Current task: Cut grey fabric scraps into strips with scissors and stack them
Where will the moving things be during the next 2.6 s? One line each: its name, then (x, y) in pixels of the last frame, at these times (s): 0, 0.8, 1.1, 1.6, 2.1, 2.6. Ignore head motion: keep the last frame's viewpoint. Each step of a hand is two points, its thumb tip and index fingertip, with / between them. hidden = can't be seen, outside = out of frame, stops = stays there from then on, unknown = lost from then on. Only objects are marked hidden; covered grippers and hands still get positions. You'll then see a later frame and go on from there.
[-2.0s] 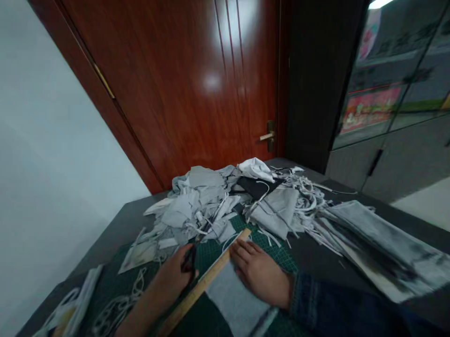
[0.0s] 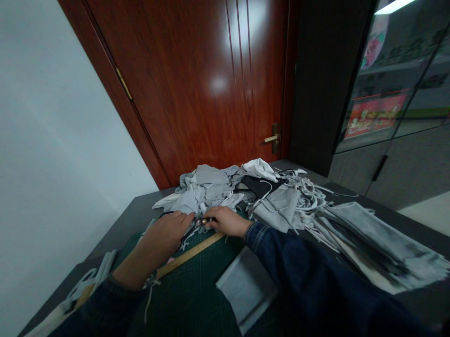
black scissors: (198, 221) (219, 236) (227, 239) (225, 240) (217, 237) (227, 241)
grey fabric piece: (247, 285) (253, 283) (255, 278) (253, 280) (247, 272) (253, 275)
left hand: (176, 235)/(194, 220) (218, 261)/(218, 237) (223, 272)/(219, 242) (215, 263)/(221, 241) (208, 260)/(214, 238) (220, 270)/(221, 245)
right hand: (207, 227)/(202, 220) (244, 276)/(236, 263) (243, 278)/(232, 254) (242, 287)/(235, 259) (235, 264)/(224, 248) (244, 279)/(228, 255)

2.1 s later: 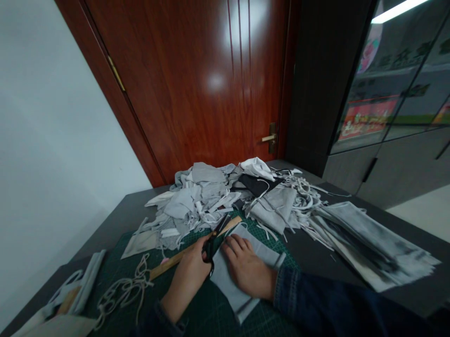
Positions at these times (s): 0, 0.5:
black scissors: (214, 236) (224, 240)
left hand: (204, 260)/(211, 237) (217, 270)/(218, 245)
right hand: (232, 264)/(220, 247) (241, 279)/(225, 254)

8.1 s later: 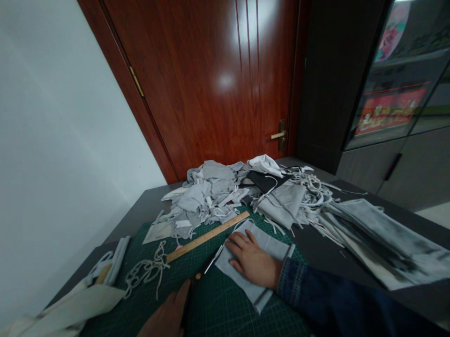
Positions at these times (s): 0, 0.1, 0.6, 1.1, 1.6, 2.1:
black scissors: hidden hidden (201, 272) (203, 270) (204, 268) (207, 264)

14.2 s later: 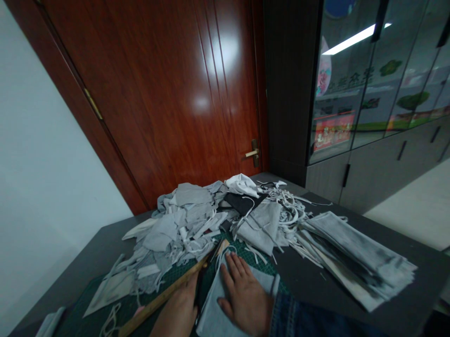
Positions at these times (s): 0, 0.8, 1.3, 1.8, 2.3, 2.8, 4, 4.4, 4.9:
black scissors: (205, 266) (186, 243) (184, 246) (184, 246) (184, 246) (184, 246) hidden hidden hidden
grey fabric piece: (236, 300) (236, 300) (236, 300) (235, 307) (234, 298) (232, 295) (211, 275) (218, 260) (215, 259)
left hand: (191, 309)/(204, 270) (172, 265)/(184, 246) (194, 258)/(198, 258) (202, 256)/(206, 254) (224, 270)/(226, 259) (221, 271)/(225, 263) (190, 234)/(195, 245) (202, 241)/(202, 233) (192, 237)/(190, 223)
right hand: (221, 305)/(220, 267) (219, 301)/(214, 269) (220, 295)/(221, 260) (245, 271)/(228, 249) (238, 265)/(229, 241) (238, 242)/(237, 244) (236, 267)/(234, 263) (241, 237)/(241, 239) (237, 251)/(238, 241)

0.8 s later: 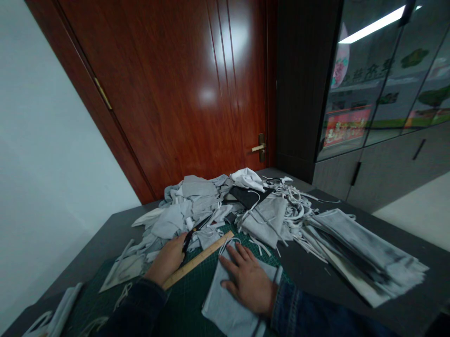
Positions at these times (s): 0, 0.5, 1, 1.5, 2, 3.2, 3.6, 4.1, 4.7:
grey fabric piece: (240, 294) (240, 294) (238, 293) (238, 285) (235, 282) (217, 262) (223, 248) (221, 248) (221, 237)
left hand: (179, 251)/(190, 235) (199, 246)/(203, 246) (207, 245)/(211, 243) (228, 259)/(229, 249) (226, 260)/(229, 253) (197, 224)/(200, 234) (208, 230)/(208, 223) (198, 226)/(196, 213) (200, 231)/(199, 218)
right hand: (223, 287)/(219, 258) (224, 281)/(225, 250) (248, 261)/(232, 240) (242, 255)/(233, 232) (242, 233)/(241, 235) (241, 256)/(239, 252) (245, 229)/(245, 230) (242, 242)/(242, 232) (243, 239)/(243, 224)

